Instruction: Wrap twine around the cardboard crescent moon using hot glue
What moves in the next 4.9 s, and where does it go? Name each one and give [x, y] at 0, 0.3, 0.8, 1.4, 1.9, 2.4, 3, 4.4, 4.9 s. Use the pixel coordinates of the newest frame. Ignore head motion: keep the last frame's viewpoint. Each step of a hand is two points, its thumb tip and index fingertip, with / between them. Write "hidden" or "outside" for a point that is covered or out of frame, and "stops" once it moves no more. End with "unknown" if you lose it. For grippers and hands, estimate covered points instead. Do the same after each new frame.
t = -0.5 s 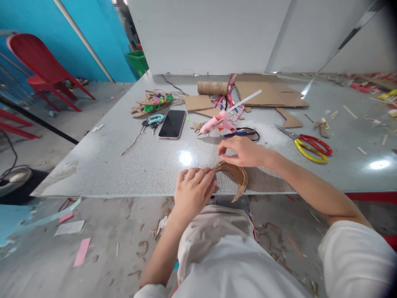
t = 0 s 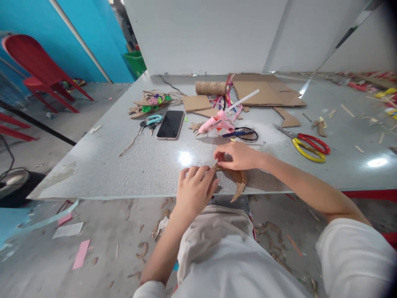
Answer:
cardboard crescent moon: [235, 175] [235, 175] [228, 173] [223, 171] [220, 176] [223, 177] [222, 173] stops
pink hot glue gun: [215, 123] [215, 123] [215, 123] [228, 126] [235, 174] [230, 168] [225, 153] [232, 149] [231, 147]
strand of jute twine: [217, 165] [217, 165] [233, 159] stops
left hand: [216, 179]/[215, 170] [218, 176]/[216, 170] [206, 171]/[206, 165] [192, 170]/[192, 172] [204, 173]/[205, 167] [202, 172]/[202, 169] [201, 173]/[204, 172] stops
right hand: [220, 164]/[217, 161] [220, 163]/[216, 160] [236, 131]/[235, 118] [226, 136]/[229, 131] [238, 167]/[246, 172] [233, 163]/[244, 164] [233, 155]/[239, 154] [236, 154]/[236, 160] [243, 153]/[231, 157]

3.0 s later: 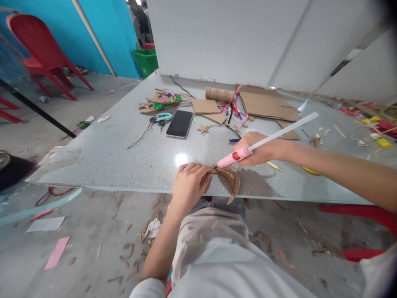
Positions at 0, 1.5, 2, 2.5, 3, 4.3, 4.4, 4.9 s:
pink hot glue gun: [236, 156] [243, 153] [243, 151] [231, 138] [223, 128] [227, 128] stops
strand of jute twine: [242, 163] [242, 163] [242, 163] [242, 163] [242, 163] [224, 165] [223, 164] [222, 169]
left hand: [209, 173]/[211, 173] [209, 173]/[210, 173] [208, 174]/[210, 173] [212, 173]/[209, 175] [199, 167]/[200, 176] [207, 175]/[210, 175] [207, 176]/[210, 177] [211, 178]/[216, 177]
right hand: [242, 159]/[247, 159] [245, 159]/[243, 164] [252, 158]/[239, 161] unknown

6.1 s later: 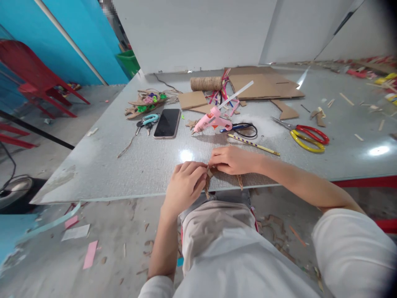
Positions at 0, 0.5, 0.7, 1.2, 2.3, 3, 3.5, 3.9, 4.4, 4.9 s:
strand of jute twine: [209, 167] [209, 167] [210, 163] [212, 160] [212, 160] [232, 152] [232, 152] [232, 152] [228, 152] [230, 155]
left hand: [203, 175]/[207, 175] [203, 175]/[208, 173] [203, 175]/[208, 173] [205, 176]/[207, 173] [208, 177]/[207, 168] [204, 170]/[199, 166] [191, 164]/[190, 165] [190, 157]/[191, 153] [221, 147]/[222, 147] [221, 148]/[223, 149]
right hand: [215, 166]/[209, 170] [214, 166]/[211, 168] [216, 163]/[208, 162] [219, 159]/[208, 154] [218, 161]/[211, 161] [237, 125]/[243, 122] [247, 102]/[240, 119] [236, 116]/[239, 132] [222, 146]/[228, 156] [227, 147]/[232, 156]

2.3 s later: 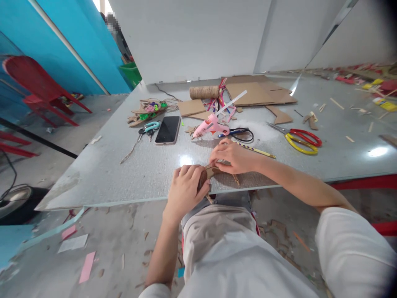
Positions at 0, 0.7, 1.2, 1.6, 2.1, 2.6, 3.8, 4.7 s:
strand of jute twine: [211, 164] [230, 156] [230, 156] [230, 156] [226, 156] [228, 159] stops
left hand: [207, 180]/[206, 172] [203, 173]/[198, 170] [191, 167]/[190, 169] [190, 161]/[191, 157] [219, 151]/[220, 151] [219, 152]/[221, 152] [221, 152]/[217, 155] [221, 153]/[216, 154]
right hand: [216, 164]/[210, 164] [234, 130]/[240, 127] [242, 109]/[236, 125] [232, 122]/[236, 136] [220, 150]/[226, 159] [224, 151]/[230, 159] [219, 152]/[229, 156] [218, 152]/[228, 156]

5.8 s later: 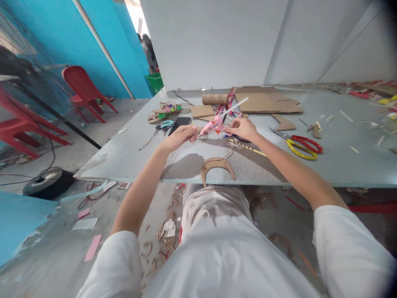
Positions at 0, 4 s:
pink hot glue gun: [215, 125] [231, 144]
left hand: [196, 124]/[189, 137] [211, 167]/[213, 160]
right hand: [223, 129]/[230, 129] [238, 150]/[224, 154]

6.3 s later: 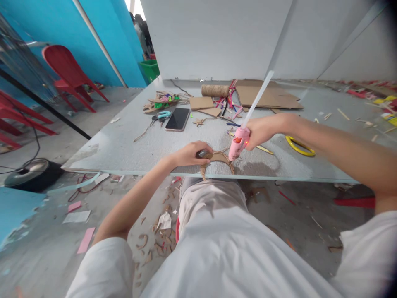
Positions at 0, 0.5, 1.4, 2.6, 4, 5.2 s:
cardboard crescent moon: [217, 156] [217, 157] [214, 158] [215, 158] [212, 163] [211, 163]
pink hot glue gun: hidden [235, 106] [213, 120] [218, 120] stops
strand of jute twine: hidden [228, 145] [228, 145] [215, 147] stops
small metal snips: [202, 153] [201, 155] [198, 160] [199, 161] [203, 157] [198, 156]
left hand: [211, 161]/[213, 155] [210, 162]/[210, 155] [208, 163]/[206, 158] [202, 162]/[210, 158] [206, 158]/[208, 154] [207, 159]/[209, 154]

